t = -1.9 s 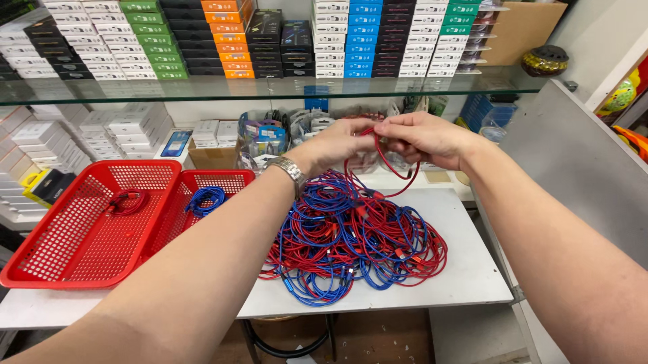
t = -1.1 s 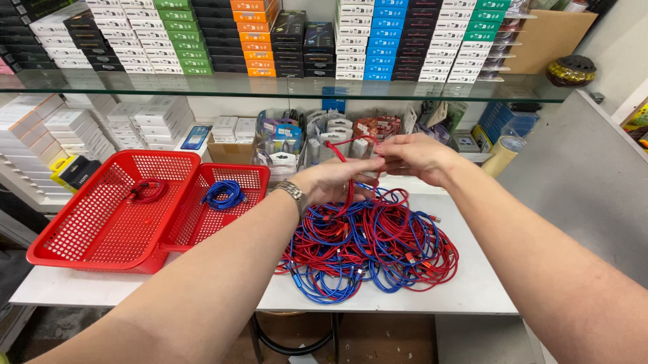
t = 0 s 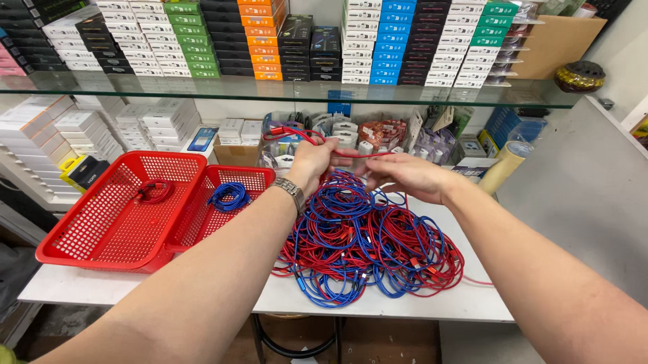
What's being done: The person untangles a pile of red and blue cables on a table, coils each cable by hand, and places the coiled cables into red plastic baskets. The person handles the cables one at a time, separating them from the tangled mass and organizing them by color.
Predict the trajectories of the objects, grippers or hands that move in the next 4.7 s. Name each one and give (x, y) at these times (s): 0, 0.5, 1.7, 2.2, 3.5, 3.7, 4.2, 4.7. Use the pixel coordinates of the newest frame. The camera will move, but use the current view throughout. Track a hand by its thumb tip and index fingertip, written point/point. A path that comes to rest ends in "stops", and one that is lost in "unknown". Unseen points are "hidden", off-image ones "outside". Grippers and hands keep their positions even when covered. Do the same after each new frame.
red charging cable: (316, 142) (305, 147) (306, 138) (281, 148) (327, 138) (338, 145) (328, 149) (341, 147)
left hand: (332, 138)/(336, 143) (295, 132)/(299, 134) (279, 83)/(301, 82) (278, 98)/(302, 101) (321, 143)/(336, 152) (327, 126)/(349, 137) (321, 119)/(341, 121) (345, 120)/(365, 133)
right hand: (367, 162)/(356, 174) (407, 165)/(403, 185) (343, 217)/(342, 227) (315, 236)/(307, 246) (359, 104)/(350, 114) (379, 97)/(373, 102) (323, 197)/(318, 221) (360, 162)/(358, 179)

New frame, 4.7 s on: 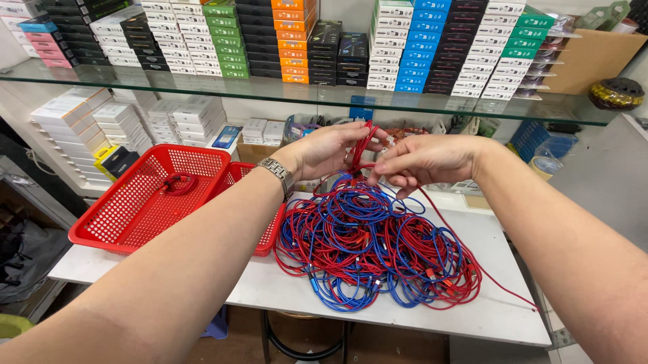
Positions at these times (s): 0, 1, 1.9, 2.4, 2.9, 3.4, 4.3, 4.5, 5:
red charging cable: (361, 150) (368, 147) (360, 120) (343, 147) (345, 147) (360, 166) (373, 132) (341, 105) (361, 176)
left hand: (366, 123)/(386, 137) (358, 116)/(372, 116) (362, 106)/(373, 103) (335, 125)/(350, 128) (327, 121)/(344, 134) (364, 140)/(369, 152) (360, 93)/(378, 105) (323, 68)/(345, 63) (365, 147)/(369, 172)
right hand: (379, 166)/(376, 182) (396, 180)/(393, 200) (401, 136)/(395, 142) (383, 145)/(379, 151) (356, 150)/(352, 146) (398, 134)/(394, 137) (431, 134)/(433, 140) (384, 175)/(377, 190) (399, 147)/(394, 153)

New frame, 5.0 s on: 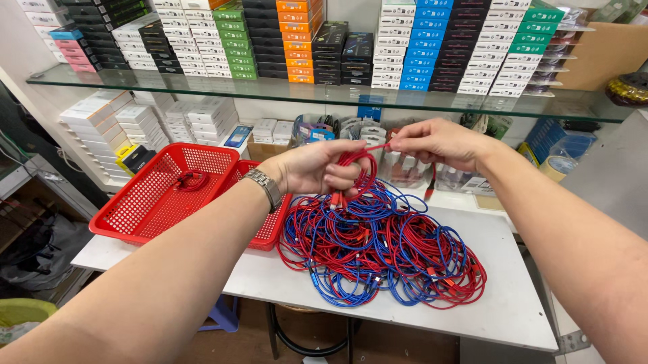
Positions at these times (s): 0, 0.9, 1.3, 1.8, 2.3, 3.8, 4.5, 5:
red charging cable: (356, 172) (333, 117) (359, 157) (368, 169) (350, 174) (206, 174) (192, 175) (196, 178)
left hand: (358, 144)/(363, 168) (340, 96)/(346, 115) (364, 118)/(372, 145) (360, 158)/(360, 161) (345, 161)/(342, 159) (175, 170)/(180, 167) (172, 162)/(173, 157) (258, 141)/(265, 142)
right hand: (394, 143)/(390, 150) (353, 137)/(354, 131) (368, 146)/(363, 146) (382, 162)/(370, 156) (358, 171)/(350, 174) (213, 168)/(216, 162) (205, 151)/(206, 151) (267, 142)/(266, 142)

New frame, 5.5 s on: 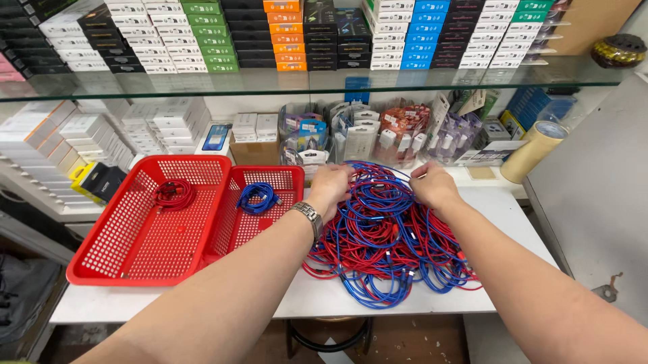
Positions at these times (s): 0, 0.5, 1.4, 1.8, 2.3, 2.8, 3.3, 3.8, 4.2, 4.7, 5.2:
blue charging cable: (377, 177) (355, 191) (355, 152) (330, 217) (344, 165) (355, 135) (319, 160) (359, 164) (406, 153) (442, 145) (482, 149)
left hand: (350, 171)/(353, 171) (321, 183)/(326, 183) (293, 135)/(303, 134) (333, 163)/(339, 174) (348, 160)/(357, 159) (355, 159)/(361, 162) (291, 149)/(304, 146) (352, 163)/(350, 153) (378, 176)/(374, 171) (363, 192)/(355, 177) (411, 212)/(406, 205)
right hand: (412, 181)/(415, 179) (379, 218)/(382, 213) (437, 155)/(438, 148) (340, 206)/(319, 207) (400, 118)/(386, 125) (364, 138)/(348, 121) (415, 155)/(413, 162) (368, 167)/(368, 172) (433, 121)/(430, 125) (504, 127)/(494, 128) (559, 110)/(540, 114)

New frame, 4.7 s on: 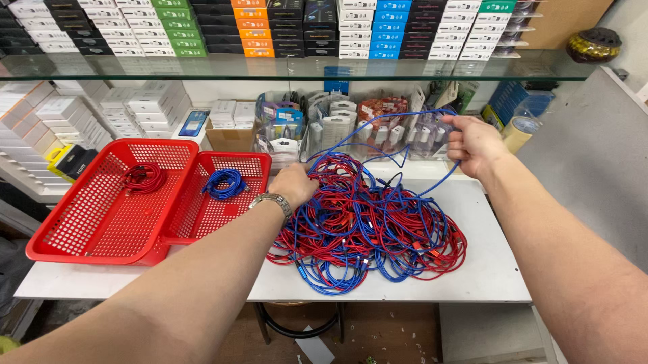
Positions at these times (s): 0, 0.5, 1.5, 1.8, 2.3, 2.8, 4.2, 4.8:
blue charging cable: (395, 136) (431, 141) (422, 167) (429, 174) (406, 183) (396, 180) (397, 210) (398, 213)
left hand: (318, 182)/(313, 167) (364, 202)/(360, 196) (406, 197)/(386, 191) (407, 215)/(385, 202) (403, 199)/(402, 191) (389, 172)/(390, 176) (394, 182)/(391, 184) (320, 175)/(332, 164)
right hand: (454, 119)/(445, 121) (502, 103)/(487, 107) (452, 137)/(441, 139) (458, 141)/(444, 144) (411, 193)/(411, 191) (401, 192)/(406, 197) (412, 197)/(415, 194) (432, 189)/(432, 189)

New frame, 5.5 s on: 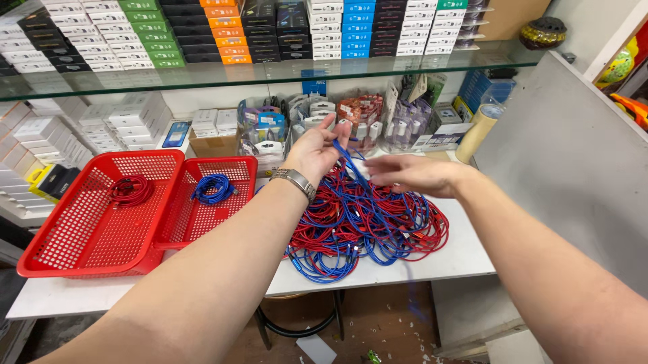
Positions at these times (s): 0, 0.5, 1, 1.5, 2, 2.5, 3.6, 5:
blue charging cable: (354, 172) (314, 141) (261, 134) (294, 163) (329, 166) (339, 166) (313, 126) (293, 136)
left hand: (335, 132)/(335, 115) (294, 119)/(317, 148) (237, 66)/(255, 62) (291, 148)/(304, 165) (306, 106)/(333, 106) (319, 115)/(331, 111) (294, 115)/(302, 117) (279, 99)/(308, 96)
right hand: (379, 181)/(369, 166) (330, 120)/(328, 138) (273, 244)/(268, 253) (321, 143)/(317, 160) (349, 205)/(343, 219) (376, 190)/(382, 206) (389, 107)/(379, 117) (304, 185)/(300, 216)

